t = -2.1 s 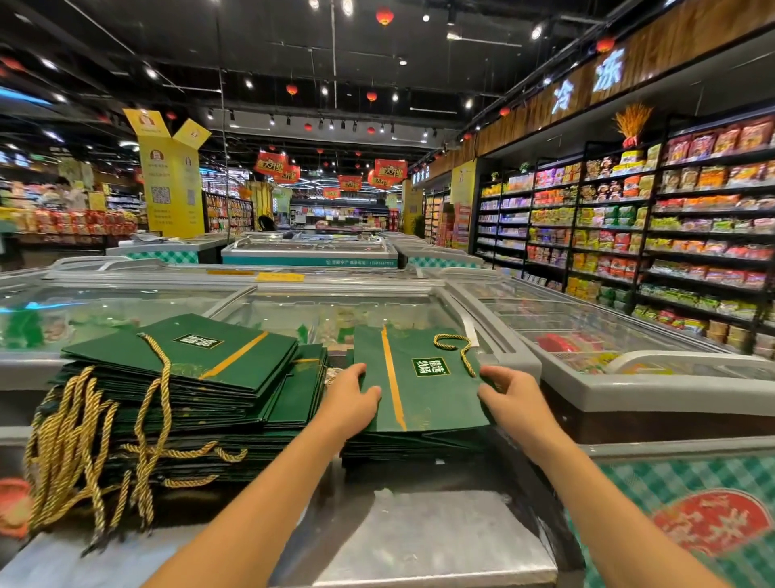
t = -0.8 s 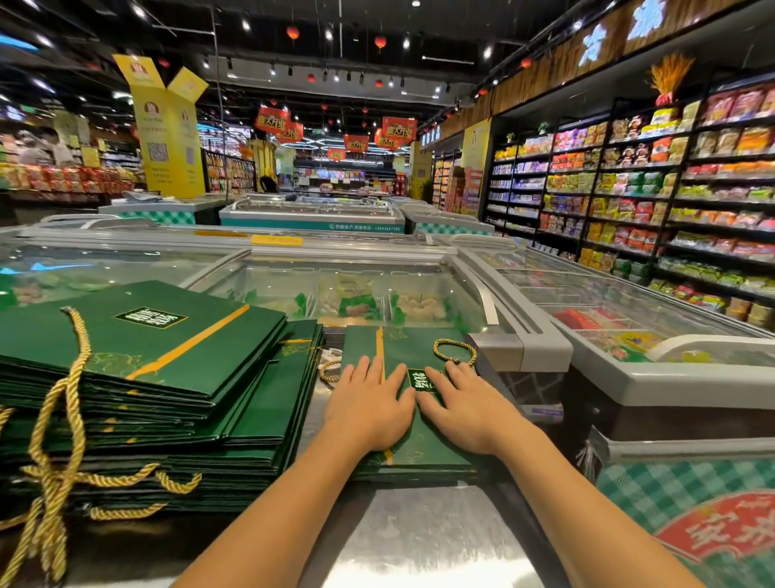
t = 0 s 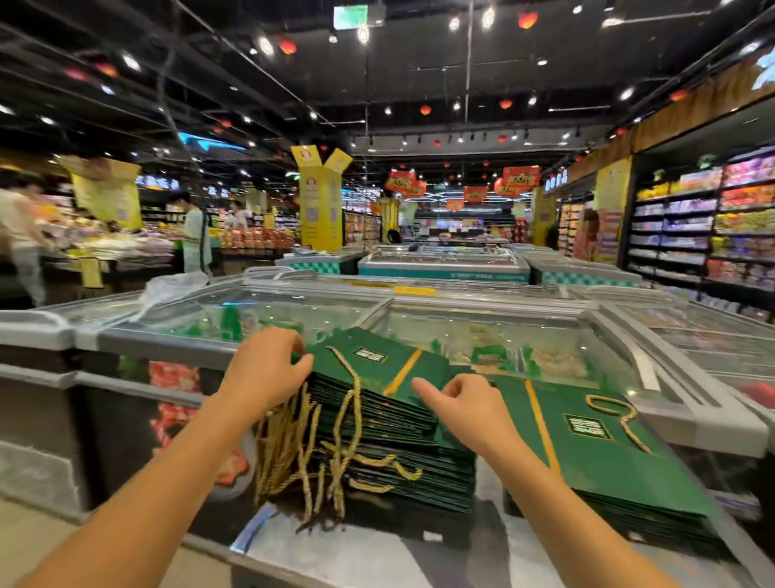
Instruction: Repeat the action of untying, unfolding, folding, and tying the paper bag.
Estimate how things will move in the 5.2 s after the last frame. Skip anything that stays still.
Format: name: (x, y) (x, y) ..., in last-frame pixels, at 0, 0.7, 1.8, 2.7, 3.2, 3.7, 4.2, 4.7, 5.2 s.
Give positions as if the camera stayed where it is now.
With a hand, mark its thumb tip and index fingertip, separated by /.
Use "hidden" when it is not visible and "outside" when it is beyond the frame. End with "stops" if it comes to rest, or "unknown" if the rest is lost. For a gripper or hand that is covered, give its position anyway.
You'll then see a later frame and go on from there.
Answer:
green paper gift bag with gold rope handles: (373, 365) (429, 340) (594, 497) (608, 506) (614, 518) (629, 582) outside outside outside
left hand: (310, 354)/(299, 349) (344, 365)/(346, 353) (525, 532)/(527, 523) (522, 536)/(517, 500) (525, 534)/(513, 489) (540, 541)/(517, 495) (536, 536)/(530, 506) (515, 516)/(528, 504) (524, 529)/(548, 495)
right hand: (411, 380)/(445, 411) (496, 384)/(489, 387) (649, 565)/(647, 547) outside (600, 550)/(611, 567) (612, 552)/(620, 566) (554, 491)/(550, 487) (549, 494)/(548, 488) (551, 479)/(544, 487)

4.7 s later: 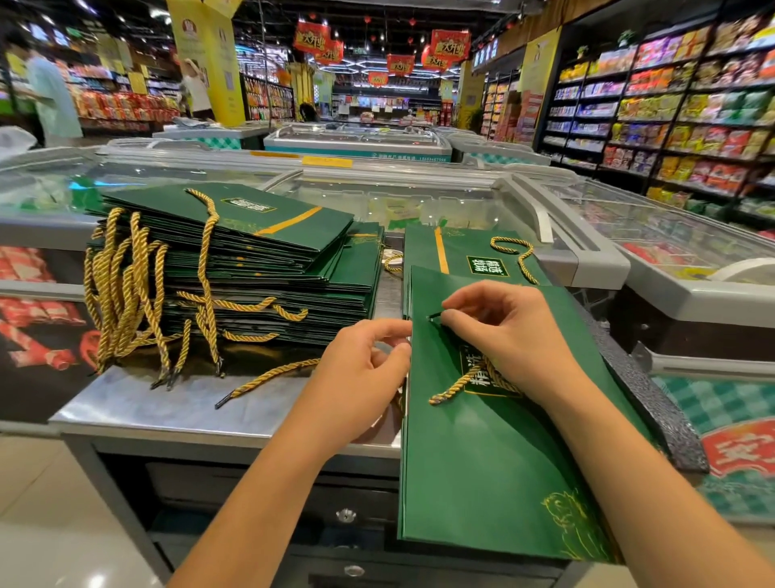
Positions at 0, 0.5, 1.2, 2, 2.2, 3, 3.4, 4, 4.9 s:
left hand: (407, 339)/(422, 327) (415, 348)/(442, 313) (440, 325)/(437, 305) (419, 333)/(402, 328) (432, 357)/(404, 335) (432, 358)/(409, 327) (432, 359)/(408, 323) (432, 358)/(408, 322) (423, 359)/(407, 352)
right hand: (444, 316)/(443, 311) (446, 300)/(439, 309) (448, 302)/(452, 316) (448, 309)/(448, 315) (440, 334)/(442, 309) (526, 312)/(495, 308) (493, 342)/(481, 319) (485, 345)/(479, 326) (546, 286)/(547, 292)

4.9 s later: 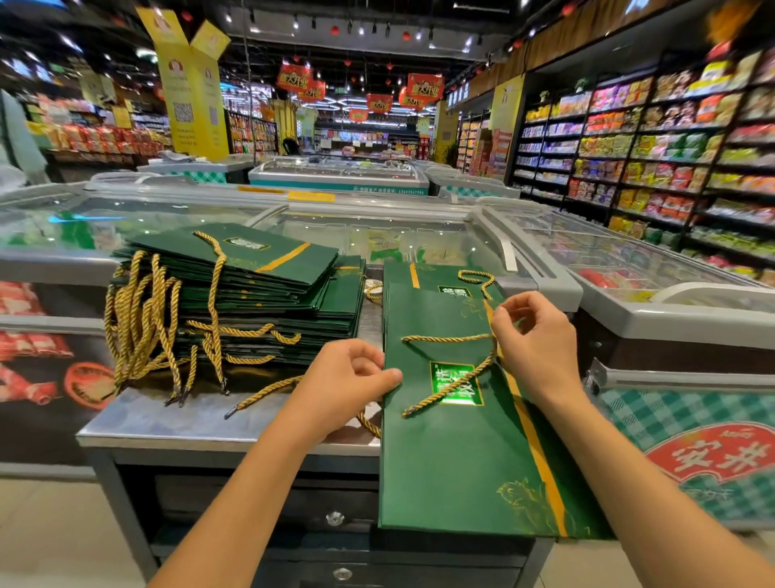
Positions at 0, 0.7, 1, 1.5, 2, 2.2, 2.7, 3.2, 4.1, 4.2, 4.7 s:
green paper gift bag with gold rope handles: (475, 398) (465, 323) (503, 175) (482, 338) (461, 383) (459, 390) (457, 394) (457, 387) (452, 384) (453, 386) (459, 390)
left hand: (399, 372)/(386, 366) (377, 283)/(372, 284) (375, 186)/(373, 192) (384, 326)/(387, 305) (379, 366)/(373, 340) (382, 372)/(375, 344) (377, 370)/(370, 342) (375, 371)/(369, 342) (376, 371)/(372, 344) (376, 371)/(374, 346) (368, 371)/(375, 365)
right hand: (497, 309)/(499, 314) (565, 286)/(554, 294) (610, 205)/(596, 210) (543, 333)/(541, 319) (468, 349)/(479, 347) (399, 306)/(413, 294) (384, 279)/(384, 287) (453, 253)/(439, 247) (413, 383)/(413, 386) (422, 381)/(418, 382) (406, 376)/(397, 377)

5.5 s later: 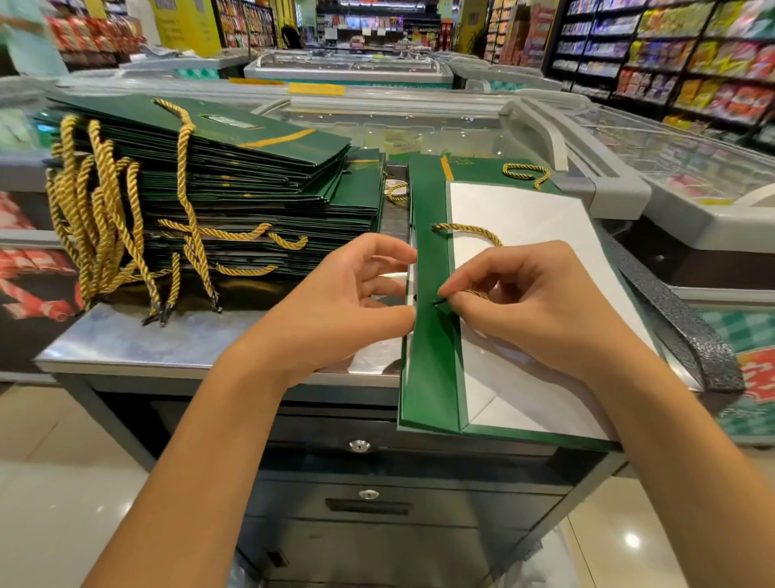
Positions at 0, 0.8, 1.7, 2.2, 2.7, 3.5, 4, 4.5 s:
green paper gift bag with gold rope handles: (521, 306) (526, 303) (522, 294) (514, 297) (512, 287) (507, 301) (514, 299) (521, 302)
left hand: (418, 316)/(417, 264) (424, 310)/(429, 267) (417, 296)/(411, 308) (397, 289)/(396, 299) (378, 268)/(372, 278) (399, 267)/(402, 280) stops
right hand: (455, 301)/(444, 299) (445, 299)/(419, 283) (488, 267)/(470, 256) (454, 288)/(399, 248) (485, 283)/(437, 261) (516, 210)/(520, 222) (494, 252)/(503, 245) (507, 222)/(497, 178)

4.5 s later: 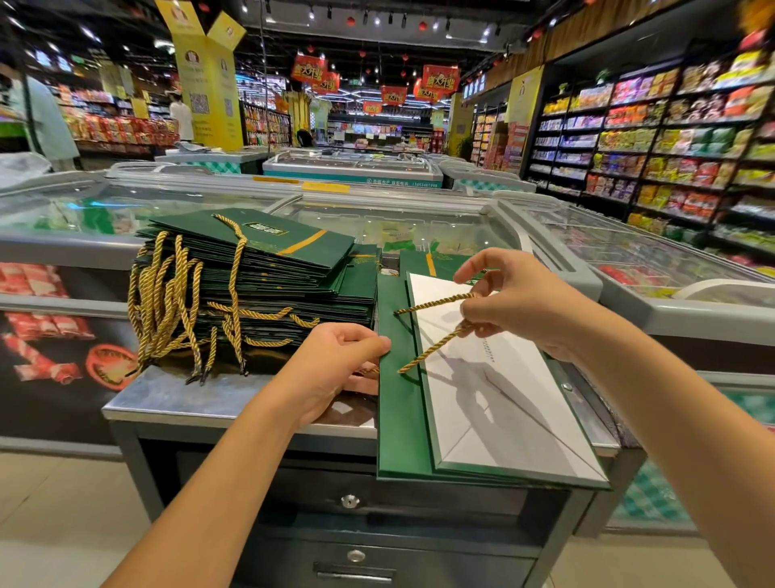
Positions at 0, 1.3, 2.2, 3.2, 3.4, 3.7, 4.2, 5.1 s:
green paper gift bag with gold rope handles: (478, 373) (479, 367) (559, 145) (483, 270) (476, 268) (468, 277) (464, 276) (454, 262)
left hand: (389, 344)/(393, 354) (379, 329)/(388, 337) (403, 199)/(417, 199) (422, 283)/(418, 256) (431, 270)/(423, 240) (454, 280)/(448, 259) (454, 283)/(446, 268) (192, 214)/(173, 224)
right hand: (466, 314)/(457, 283) (539, 342)/(544, 340) (645, 175)/(605, 196) (509, 290)/(515, 274) (500, 279)/(509, 258) (465, 285)/(471, 264) (463, 291)/(466, 278) (309, 247)/(352, 270)

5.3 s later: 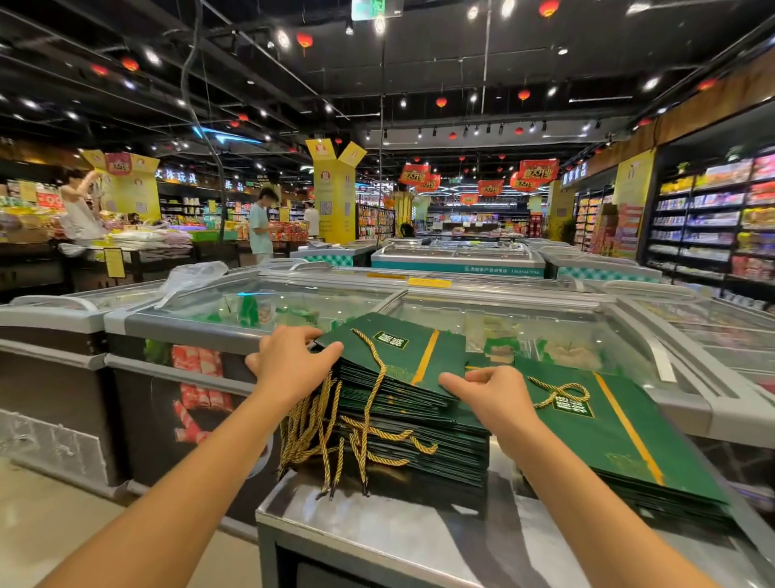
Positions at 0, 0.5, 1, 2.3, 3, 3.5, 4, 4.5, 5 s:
green paper gift bag with gold rope handles: (394, 350) (450, 333) (568, 418) (603, 476) (620, 551) (632, 585) (629, 582) stops
left hand: (340, 337)/(324, 328) (367, 345)/(363, 343) (486, 445)/(476, 429) (525, 514)/(519, 457) (534, 508)/(517, 471) (533, 510)/(519, 483) (504, 491)/(517, 488) (519, 499)/(537, 474) (525, 475)/(535, 455)
right hand: (440, 374)/(463, 385) (525, 378)/(534, 366) (702, 506)/(702, 478) (569, 566)/(577, 584) (597, 533)/(605, 541) (548, 469)/(545, 471) (543, 476)/(548, 484) (548, 472)/(524, 446) (548, 477)/(535, 469)

